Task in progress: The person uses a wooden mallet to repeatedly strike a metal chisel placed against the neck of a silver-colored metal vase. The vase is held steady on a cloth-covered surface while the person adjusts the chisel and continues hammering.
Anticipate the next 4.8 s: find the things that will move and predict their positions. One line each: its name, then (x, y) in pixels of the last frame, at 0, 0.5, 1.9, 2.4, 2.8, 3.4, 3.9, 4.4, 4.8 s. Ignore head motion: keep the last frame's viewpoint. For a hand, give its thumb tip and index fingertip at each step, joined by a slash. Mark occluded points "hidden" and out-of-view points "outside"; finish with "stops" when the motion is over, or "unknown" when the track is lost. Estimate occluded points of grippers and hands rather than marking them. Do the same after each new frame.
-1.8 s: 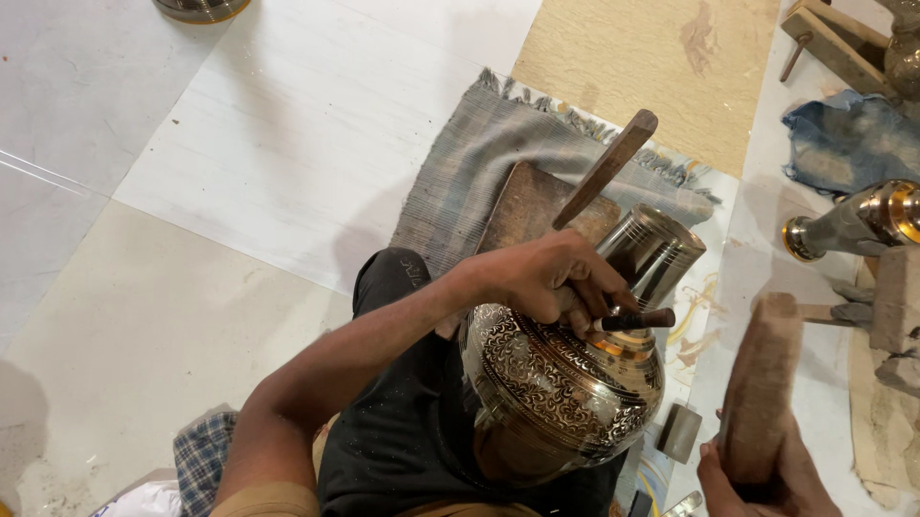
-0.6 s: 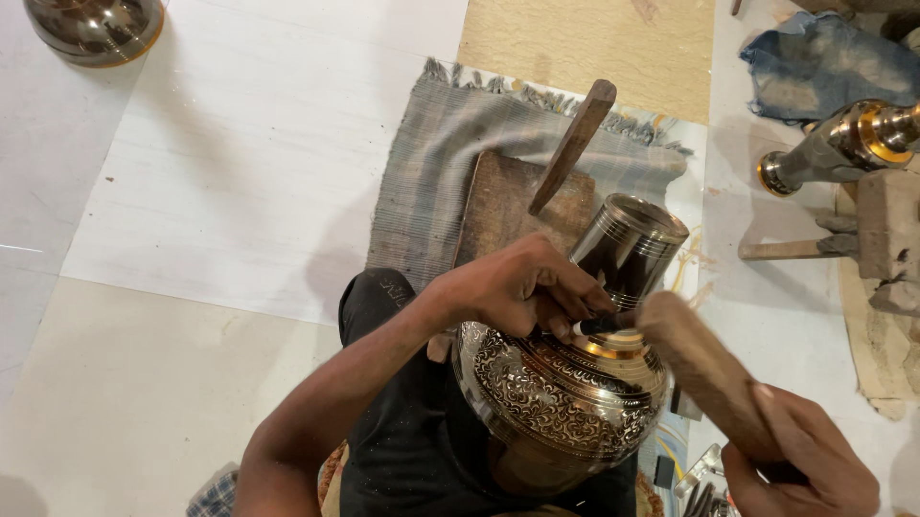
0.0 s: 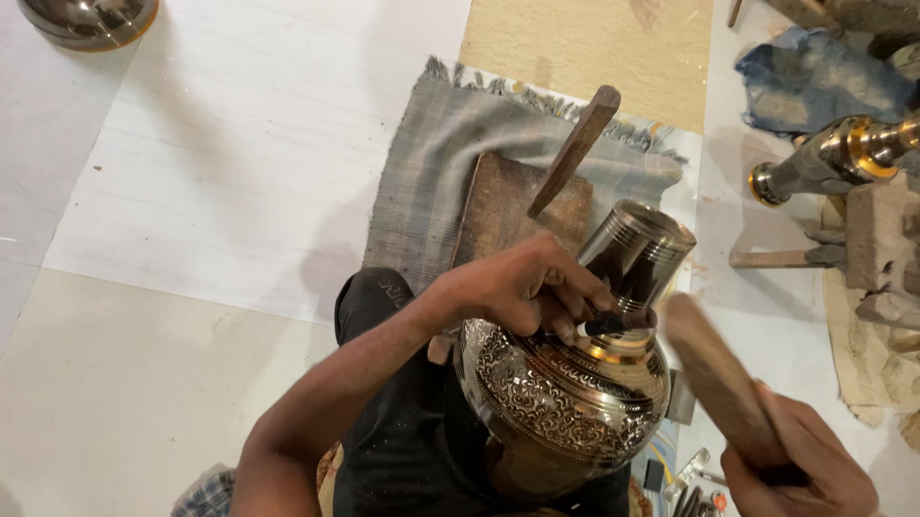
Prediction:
engraved silver metal vase: (575, 359) (575, 359) (575, 359) (575, 359) (575, 359) (527, 345) (508, 300) (536, 290) (531, 328)
flat wooden mallet: (724, 385) (786, 375) (691, 373) (800, 399) (762, 386) (661, 432) (509, 443) (620, 400) (602, 431)
dark metal chisel: (612, 325) (613, 323) (588, 317) (592, 313) (588, 314) (418, 233) (438, 209) (467, 176) (426, 262)
left hand: (558, 322)/(605, 308) (571, 322)/(611, 308) (563, 318)/(595, 304) (555, 307)/(594, 301) (562, 309)/(593, 301) (415, 233)/(432, 232) (481, 235)/(488, 231) (499, 177)/(459, 180) (457, 272)/(429, 281)
right hand: (740, 446)/(766, 383) (732, 442)/(773, 393) (709, 446)/(729, 387) (723, 434)/(748, 396) (720, 416)/(744, 374) (599, 483)/(604, 461) (529, 490)/(532, 466) (566, 407)/(585, 389) (559, 432)/(569, 417)

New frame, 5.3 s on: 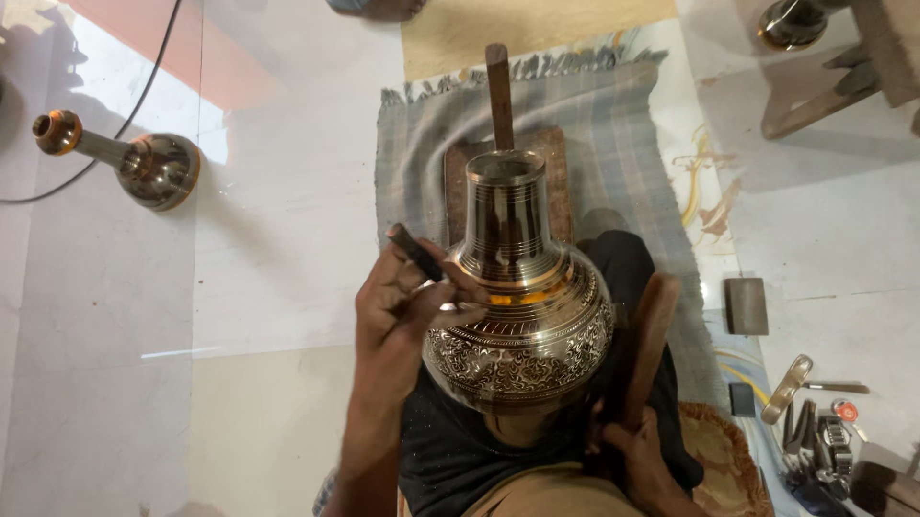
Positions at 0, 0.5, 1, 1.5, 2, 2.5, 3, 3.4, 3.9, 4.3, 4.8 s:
flat wooden mallet: (640, 366) (637, 339) (628, 336) (611, 316) (620, 228) (602, 194) (581, 232) (583, 214) (608, 216) (595, 249) (603, 233)
dark metal chisel: (420, 257) (346, 357) (433, 279) (508, 284) (516, 278) (515, 278) (514, 279) (517, 280) (521, 284) (524, 285) (518, 278)
left hand: (441, 289)/(444, 270) (345, 366)/(350, 368) (451, 315)/(447, 289) (487, 307)/(513, 265) (494, 298)/(513, 259) (479, 315)/(514, 261) (482, 313)/(513, 262) (481, 314)/(518, 261) (483, 313)/(521, 268) (479, 311)/(525, 266) (480, 312)/(513, 261)
right hand: (596, 428)/(593, 408) (611, 385)/(607, 378) (601, 388)/(600, 374) (628, 380)/(632, 332) (676, 313)/(668, 244) (661, 271)/(628, 195) (658, 280)/(609, 206) (661, 300)/(616, 220) (655, 290)/(625, 202) (662, 310)/(619, 236) (663, 298)/(639, 225)

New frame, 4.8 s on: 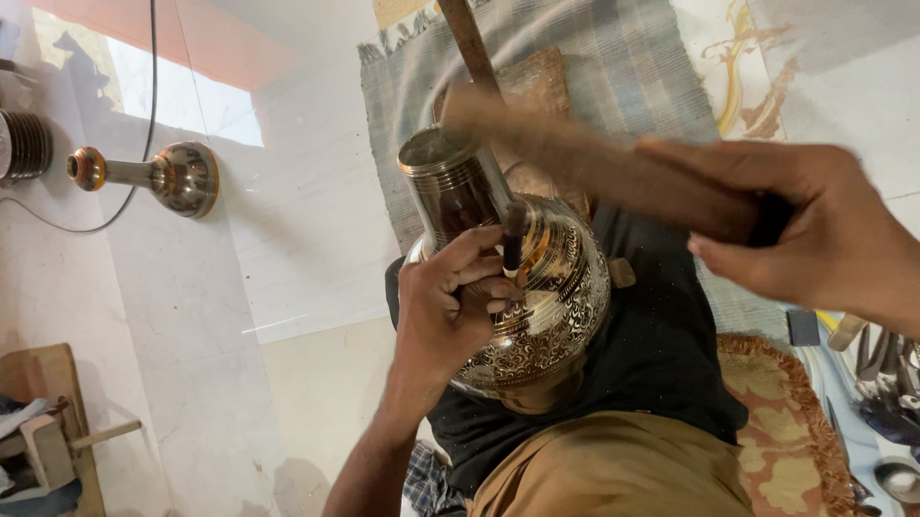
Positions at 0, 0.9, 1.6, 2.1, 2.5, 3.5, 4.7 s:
flat wooden mallet: (612, 172) (606, 141) (573, 195) (577, 204) (593, 203) (606, 151) (581, 158)
dark metal chisel: (512, 248) (498, 250) (497, 257) (500, 257) (508, 262) (505, 254) (497, 264)
right hand: (698, 245)/(660, 154) (668, 236)/(639, 135) (684, 241)/(630, 155) (670, 255)/(618, 171) (686, 272)/(640, 184) (685, 222)/(646, 126) (665, 250)/(614, 151)

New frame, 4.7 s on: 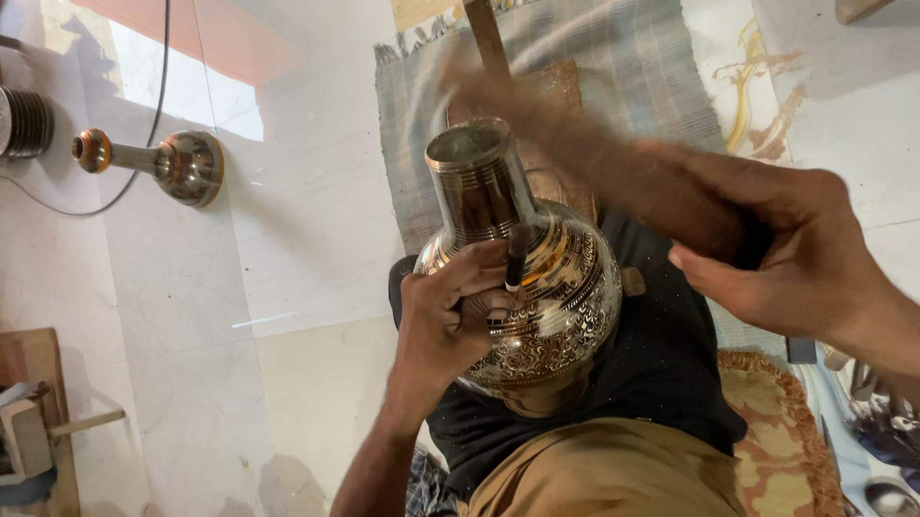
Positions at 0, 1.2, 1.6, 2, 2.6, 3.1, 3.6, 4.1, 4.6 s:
flat wooden mallet: (607, 161) (623, 232) (616, 217) (631, 164) (608, 148) (596, 223) (612, 239) (632, 256) (685, 177)
left hand: (484, 302)/(511, 239) (510, 295)/(528, 260) (476, 295)/(512, 237) (479, 285)/(498, 242) (477, 310)/(500, 244) (475, 302)/(500, 242) (482, 308)/(506, 252) (478, 311)/(506, 280) (477, 288)/(505, 241)
right hand: (683, 255)/(641, 156) (693, 297)/(671, 208) (709, 267)/(673, 179) (689, 263)/(670, 164) (674, 243)/(650, 146) (688, 277)/(654, 182) (710, 279)/(675, 199) (720, 316)/(687, 229) (732, 269)/(726, 168)

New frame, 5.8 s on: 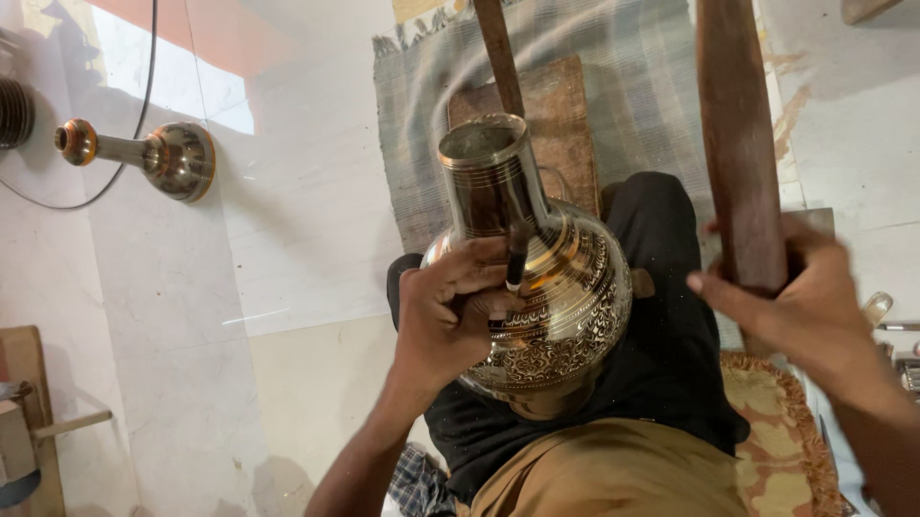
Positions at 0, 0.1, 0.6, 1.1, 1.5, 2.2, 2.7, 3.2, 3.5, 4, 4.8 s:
flat wooden mallet: (740, 151) (755, 124) (566, 149) (545, 206) (546, 222) (577, 182) (634, 194) (609, 230) (695, 118) (619, 159) (568, 157)
dark metal chisel: (516, 263) (513, 261) (504, 257) (515, 264) (512, 271) (517, 269) (526, 276) (527, 279) (530, 263) (526, 264) (506, 269)
left hand: (478, 297)/(512, 243) (477, 295)/(511, 239) (475, 297)/(505, 237) (491, 287)/(512, 266) (489, 286)/(515, 269) (493, 293)/(511, 276) (500, 299)/(515, 263) (487, 293)/(520, 279) (485, 288)/(518, 242) (483, 306)/(512, 244) (469, 295)/(495, 251)
right hand: (703, 290)/(718, 249) (706, 260)/(717, 208) (642, 278)/(656, 237) (653, 290)/(643, 248) (690, 304)/(683, 268) (673, 308)/(683, 269) (686, 320)/(693, 276) (702, 337)/(702, 293) (695, 274)/(707, 250) (691, 282)/(682, 253) (676, 292)/(674, 250)

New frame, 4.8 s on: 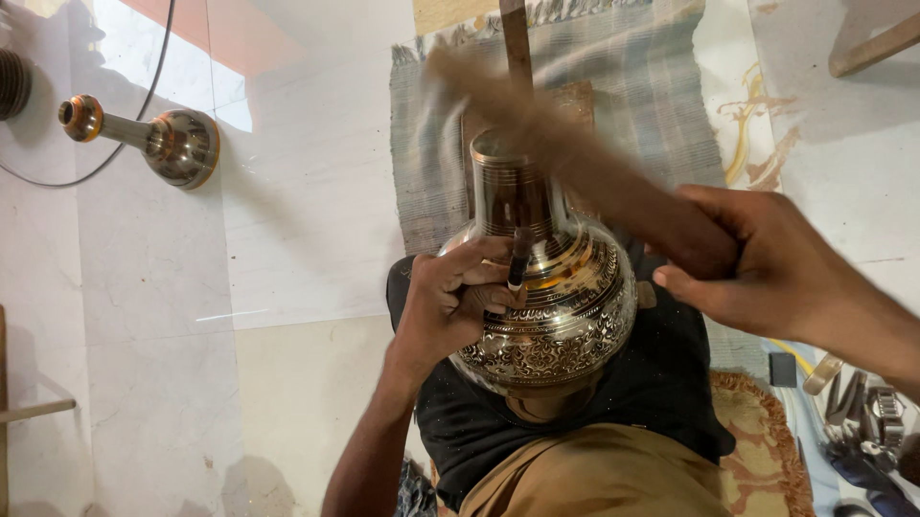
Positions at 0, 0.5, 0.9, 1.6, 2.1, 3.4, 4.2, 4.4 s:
flat wooden mallet: (581, 164) (566, 218) (572, 229) (578, 228) (598, 202) (551, 202) (585, 204) (589, 203)
left hand: (480, 288)/(511, 245) (483, 289)/(517, 251) (489, 293)/(521, 252) (496, 290)/(528, 256) (488, 282)/(528, 246) (482, 286)/(503, 247) (475, 290)/(512, 256) (469, 292)/(512, 259)
right hand: (676, 294)/(674, 256) (692, 300)/(683, 259) (685, 306)/(686, 276) (673, 321)/(659, 281) (673, 303)/(690, 285) (685, 284)/(671, 264) (654, 296)/(673, 280) (651, 304)/(676, 286)

